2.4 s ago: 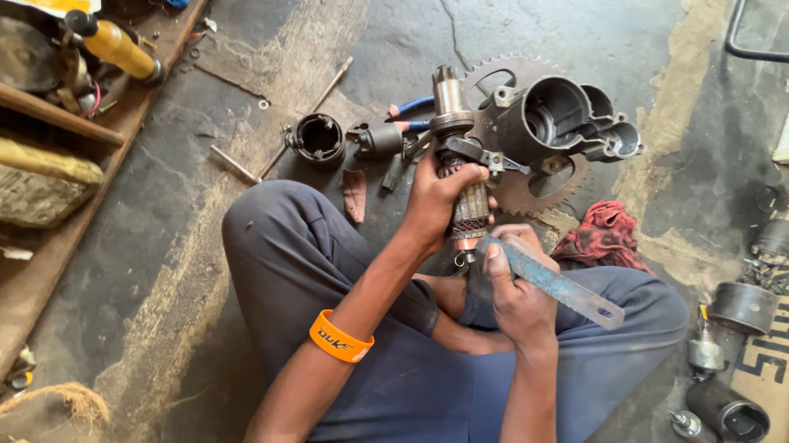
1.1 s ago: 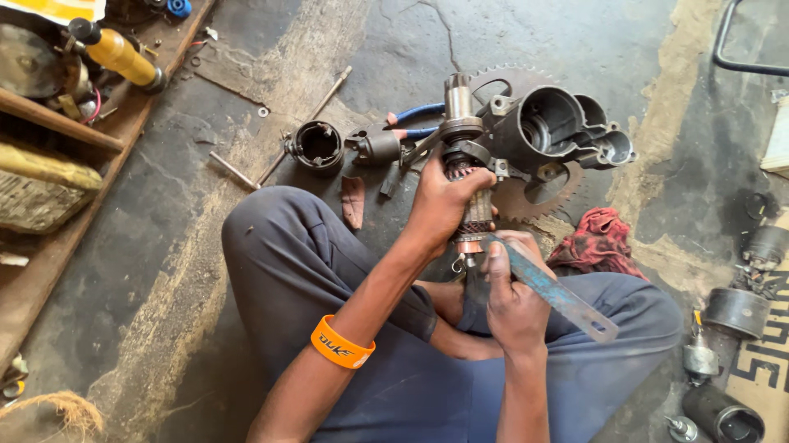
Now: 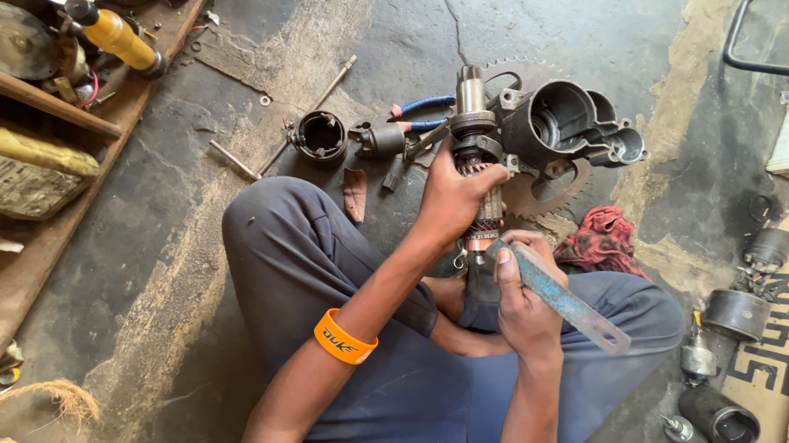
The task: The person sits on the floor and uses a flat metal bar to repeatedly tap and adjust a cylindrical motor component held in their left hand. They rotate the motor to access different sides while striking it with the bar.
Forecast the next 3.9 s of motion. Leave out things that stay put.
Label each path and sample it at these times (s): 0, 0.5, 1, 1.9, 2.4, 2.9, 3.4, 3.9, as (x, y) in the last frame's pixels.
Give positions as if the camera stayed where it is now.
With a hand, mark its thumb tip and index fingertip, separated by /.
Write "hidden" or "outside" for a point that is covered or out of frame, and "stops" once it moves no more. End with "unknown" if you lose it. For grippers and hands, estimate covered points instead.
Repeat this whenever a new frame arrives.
flat blue metal blade: (560, 297) (564, 294) (596, 313) (563, 300) (587, 300) (589, 299) (567, 296) (564, 296)
right hand: (505, 251)/(497, 255) (512, 246)/(501, 261) (531, 272)/(530, 302) (514, 247)/(507, 257) (546, 255)/(517, 265) (560, 257)/(528, 258) (531, 255)/(505, 261) (521, 251)/(510, 272)

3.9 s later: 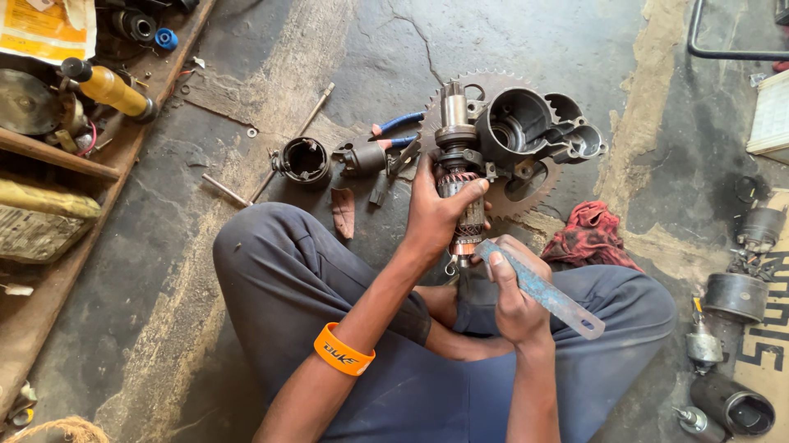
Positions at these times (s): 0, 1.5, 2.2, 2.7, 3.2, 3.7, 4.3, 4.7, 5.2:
right hand: (495, 250)/(488, 271) (492, 250)/(481, 259) (490, 254)/(485, 270) (489, 248)/(483, 256) (490, 247)/(488, 247) (491, 252)/(489, 269) (489, 252)/(489, 260) stops

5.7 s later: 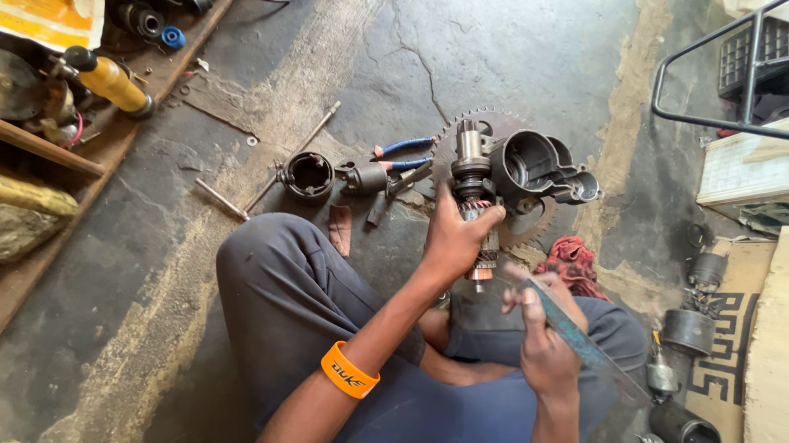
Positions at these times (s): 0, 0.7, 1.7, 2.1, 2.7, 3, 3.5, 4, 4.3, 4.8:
starter motor armature with shaft: (475, 203) (475, 205) (474, 203) (476, 206) (477, 204) (476, 205) (474, 209) (456, 206) (453, 203) (466, 231)
flat blue metal blade: (577, 337) (549, 324) (546, 316) (566, 320) (546, 322) (539, 320) (586, 312) (529, 279) stops
left hand: (500, 209)/(476, 187) (499, 211)/(472, 190) (498, 210)/(467, 191) (499, 210)/(473, 194) (500, 212)/(473, 197) (498, 212)/(471, 191) (497, 212)/(476, 194) (471, 207)/(465, 190) (456, 212)/(476, 192) (443, 239)/(500, 207)
right hand: (528, 288)/(511, 270) (495, 281)/(490, 290) (492, 262)/(499, 278) (496, 275)/(492, 292) (491, 268)/(493, 277) (488, 260)/(496, 274) (525, 284)/(517, 313) (509, 258)/(497, 275) (506, 253)/(493, 262) (488, 256)/(475, 260)

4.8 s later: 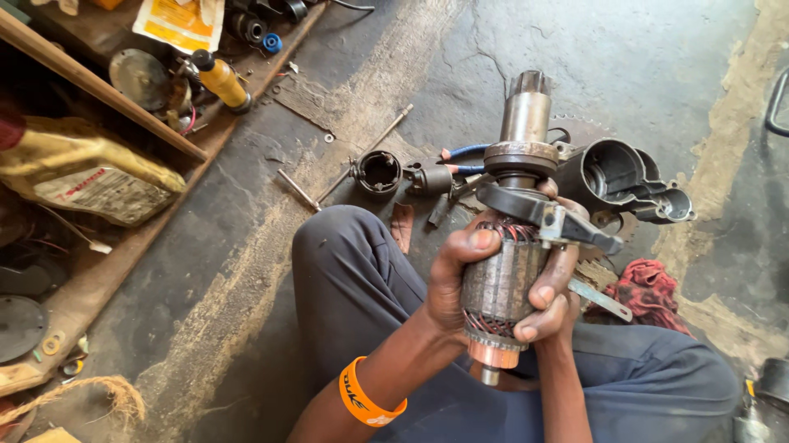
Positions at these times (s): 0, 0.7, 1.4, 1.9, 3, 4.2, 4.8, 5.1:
starter motor armature with shaft: (512, 230) (504, 225) (485, 189) (511, 211) (491, 218) (492, 222) (491, 235) (494, 231)
flat blue metal blade: (588, 293) (591, 291) (605, 301) (676, 309) (635, 334) (580, 364) (579, 349) (619, 352)
left hand: (487, 236)/(548, 209) (488, 233)/(540, 214) (482, 195)/(498, 152) (518, 237)/(525, 184) (480, 199)/(523, 190) (491, 221)/(523, 197) (494, 228)/(518, 207) (518, 229)/(521, 210)
right hand: (546, 266)/(531, 270) (552, 267)/(537, 263) (582, 268)/(565, 284) (646, 263)/(601, 271) (581, 302)/(560, 329) (525, 304)/(496, 308) (518, 305)/(500, 330) (571, 311)/(540, 328)

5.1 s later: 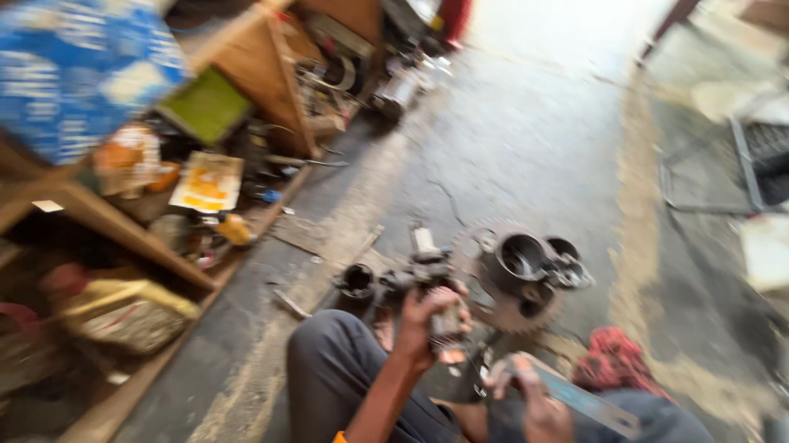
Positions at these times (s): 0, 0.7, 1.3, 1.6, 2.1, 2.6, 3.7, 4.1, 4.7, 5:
starter motor armature with shaft: (438, 299) (509, 328) (612, 371) (684, 393) (562, 408) (458, 414) (412, 311) (412, 313) (405, 311) (407, 308)
flat blue metal blade: (574, 395) (646, 404) outside outside (693, 357) (637, 327) (536, 274) (495, 294) (481, 294) (481, 294)
left hand: (452, 293)/(458, 280) (482, 371)/(479, 353) (591, 421)/(571, 336) (372, 337)/(316, 309) (494, 425)/(483, 403) (480, 432)/(489, 407) (421, 295)/(422, 281) (425, 296)/(422, 283) (408, 293)/(414, 277) (411, 287)/(418, 273)
right hand: (525, 363)/(507, 386) (558, 315)/(537, 307) (746, 330)/(648, 294) outside/(780, 320) (632, 337)/(553, 354) (568, 305)/(527, 327) (544, 298)/(562, 292) (496, 310)/(519, 290) (637, 411)/(706, 411) (651, 373)/(699, 369)

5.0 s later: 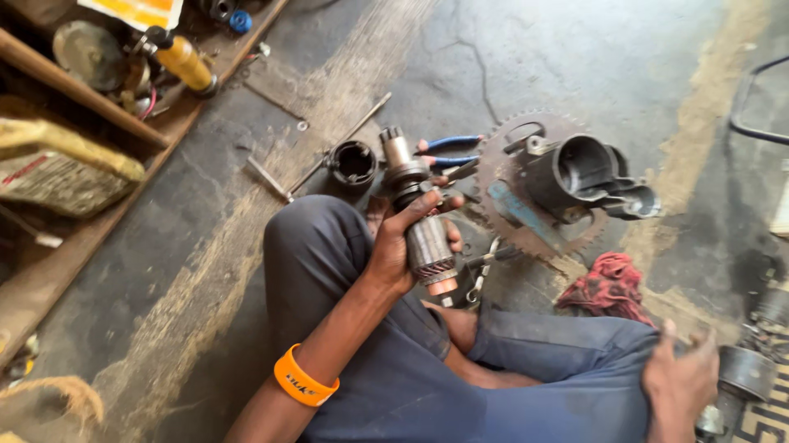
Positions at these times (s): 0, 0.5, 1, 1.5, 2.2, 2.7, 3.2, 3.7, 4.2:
starter motor armature with shaft: (419, 217) (421, 227) (465, 191) (497, 177) (494, 173) stops
flat blue metal blade: (530, 221) (547, 220) (675, 251) (608, 296) (591, 297) (586, 293) (576, 290) (584, 305) (573, 299)
left hand: (431, 193)/(441, 174) (433, 201)/(439, 190) (484, 174)/(484, 157) (529, 173)/(516, 143) (521, 166)/(515, 137) (524, 168)/(516, 137) (520, 170)/(518, 145) stops
right hand: (660, 322)/(711, 327) (525, 263)/(544, 228) (609, 274)/(617, 259) (547, 256)/(549, 233) (538, 258)/(538, 242) (535, 258)/(534, 249) (529, 253)/(527, 265) (530, 263)/(530, 279) (524, 256)/(521, 267)

